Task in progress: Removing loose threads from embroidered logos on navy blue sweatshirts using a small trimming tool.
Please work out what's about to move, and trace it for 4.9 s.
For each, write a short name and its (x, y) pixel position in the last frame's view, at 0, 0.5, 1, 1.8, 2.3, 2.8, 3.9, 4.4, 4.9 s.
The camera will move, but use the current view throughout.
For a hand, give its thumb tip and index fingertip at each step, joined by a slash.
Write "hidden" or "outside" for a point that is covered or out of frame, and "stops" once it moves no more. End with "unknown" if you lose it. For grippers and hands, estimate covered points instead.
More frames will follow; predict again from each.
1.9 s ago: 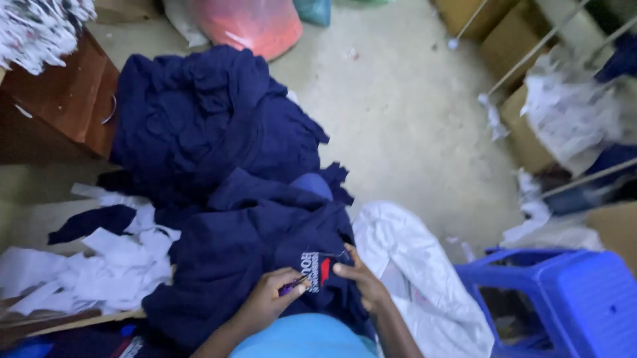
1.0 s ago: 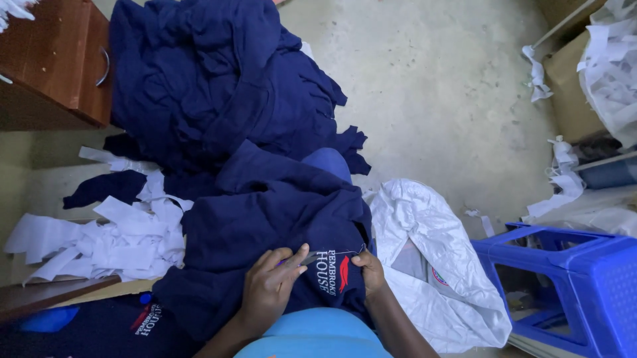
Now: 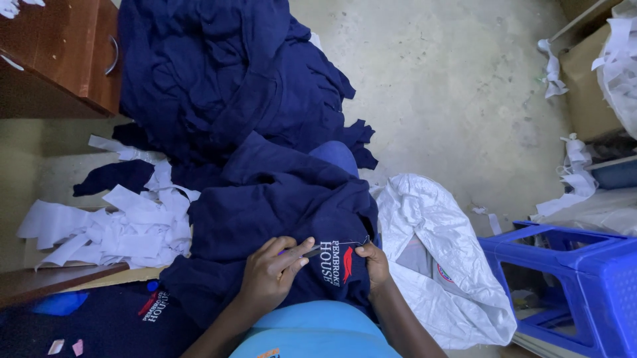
purple-handled thread snips: (304, 253) (303, 253) (307, 252) (308, 256) (307, 252) (311, 254) (310, 254) (313, 251) (335, 252)
left hand: (304, 260)/(312, 241) (303, 258)/(312, 241) (309, 258)/(316, 238) (308, 263)/(320, 247) (310, 259)/(320, 241) (313, 257)/(325, 241) (309, 255)/(323, 246) (312, 254)/(329, 242) (339, 260)/(349, 235)
right hand: (359, 253)/(346, 233) (360, 254)/(348, 234) (357, 258)/(348, 232) (354, 257)/(343, 232) (352, 257)/(342, 232) (352, 260)/(345, 231) (354, 263)/(344, 235) (354, 261)/(348, 232) (367, 235)/(346, 231)

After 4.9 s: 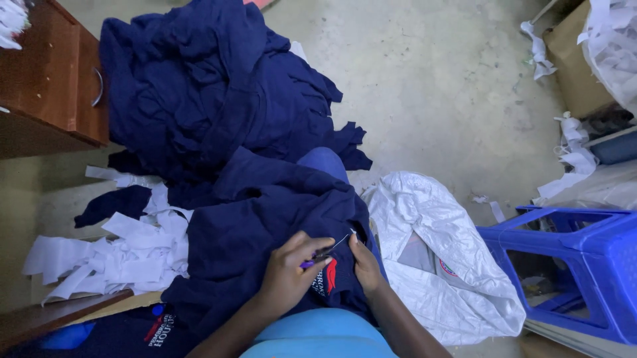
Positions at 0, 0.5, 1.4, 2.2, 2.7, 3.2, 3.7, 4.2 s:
navy sweatshirt with embroidered logo: (277, 233) (279, 230) (272, 235) (269, 237) (267, 235) (263, 238) (260, 236) (268, 236)
purple-handled thread snips: (318, 258) (295, 235) (321, 264) (317, 264) (301, 264) (307, 266) (306, 264) (272, 266)
left hand: (324, 265)/(331, 239) (309, 244)/(309, 229) (315, 273)/(322, 247) (313, 272)/(321, 248) (300, 273)/(302, 247) (306, 274)/(305, 248) (304, 274)/(309, 249) (284, 267)/(290, 247)
right hand: (355, 237)/(334, 235) (338, 252)/(333, 238) (343, 244)/(338, 232) (340, 244)/(338, 239) (342, 243)/(336, 225) (337, 249)/(334, 230) (336, 249)/(331, 223) (341, 282)/(333, 262)

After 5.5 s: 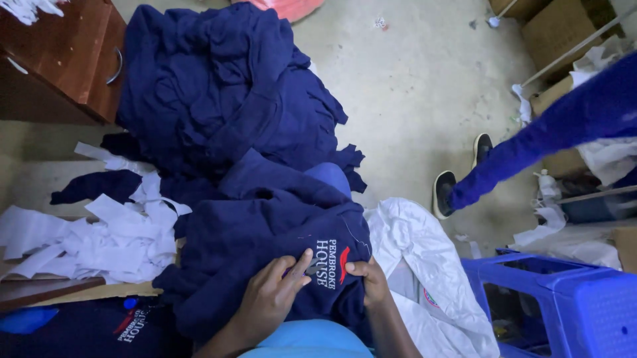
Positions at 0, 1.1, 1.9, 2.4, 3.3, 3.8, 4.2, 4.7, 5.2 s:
left hand: (307, 279)/(309, 252) (304, 273)/(315, 253) (305, 274)/(316, 257) (306, 272)/(314, 247) (301, 272)/(316, 249) (303, 269)/(316, 245) (306, 266)/(313, 241) (305, 267)/(313, 245) (309, 271)/(314, 249)

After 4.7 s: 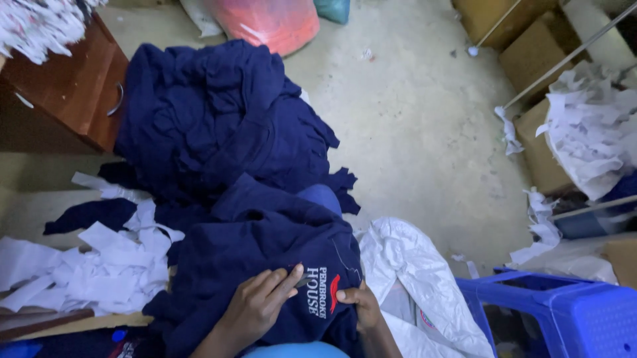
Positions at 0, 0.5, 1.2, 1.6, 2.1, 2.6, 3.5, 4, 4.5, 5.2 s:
purple-handled thread snips: (296, 283) (298, 288) (302, 297) (302, 298) (298, 295) (299, 294) (302, 303) (302, 302) (299, 300) (305, 312)
left hand: (293, 290)/(300, 267) (297, 293)/(302, 271) (299, 304)/(305, 279) (299, 301)/(306, 279) (299, 298)/(308, 281) (299, 297)/(309, 279) (300, 309)/(307, 286) (298, 307)/(305, 283) (296, 304)/(304, 283) (298, 318)/(306, 297)
right hand: (340, 299)/(332, 260) (341, 284)/(334, 251) (340, 277)/(335, 247) (341, 279)/(332, 250) (339, 282)/(325, 258) (340, 282)/(328, 257) (339, 273)/(325, 267) (338, 272)/(324, 267) (337, 274)/(323, 271) (340, 270)/(327, 269)

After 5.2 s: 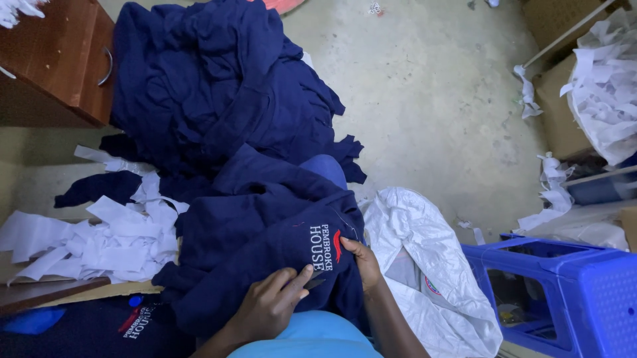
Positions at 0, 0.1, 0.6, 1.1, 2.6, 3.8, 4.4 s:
purple-handled thread snips: (310, 285) (311, 284) (309, 280) (305, 279) (301, 277) (300, 324) (302, 282)
left hand: (302, 291)/(310, 270) (303, 290)/(310, 269) (304, 287)/(307, 265) (304, 286)/(311, 267) (302, 284)/(304, 263) (316, 332)/(331, 336) (308, 287)/(308, 250)
right hand: (346, 243)/(331, 242) (345, 243)/(331, 242) (345, 242)/(332, 241) (343, 244)/(330, 244) (344, 247)/(331, 246) (338, 263)/(337, 223) (336, 258)/(326, 235)

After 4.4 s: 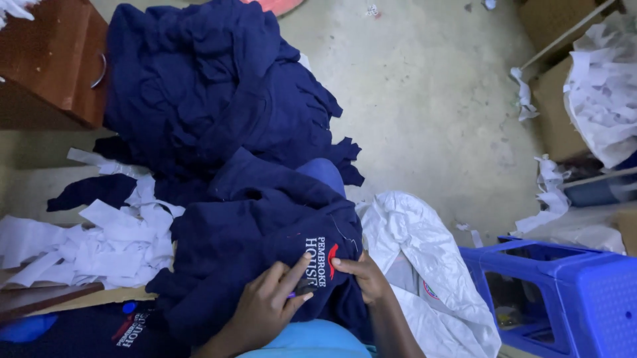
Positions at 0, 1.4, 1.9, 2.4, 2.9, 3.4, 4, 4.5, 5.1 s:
left hand: (307, 293)/(307, 256) (306, 287)/(312, 270) (305, 290)/(312, 268) (305, 291)/(310, 271) (306, 294)/(310, 270) (306, 291)/(310, 272) (305, 288)/(309, 270) (307, 293)/(311, 271) (309, 296)/(314, 272)
right hand: (335, 264)/(325, 240) (336, 264)/(328, 237) (336, 265)/(326, 240) (336, 270)/(334, 233) (337, 270)/(335, 232) (336, 272)/(331, 237) (337, 273)/(329, 241) (337, 282)/(333, 249) (339, 282)/(333, 245)

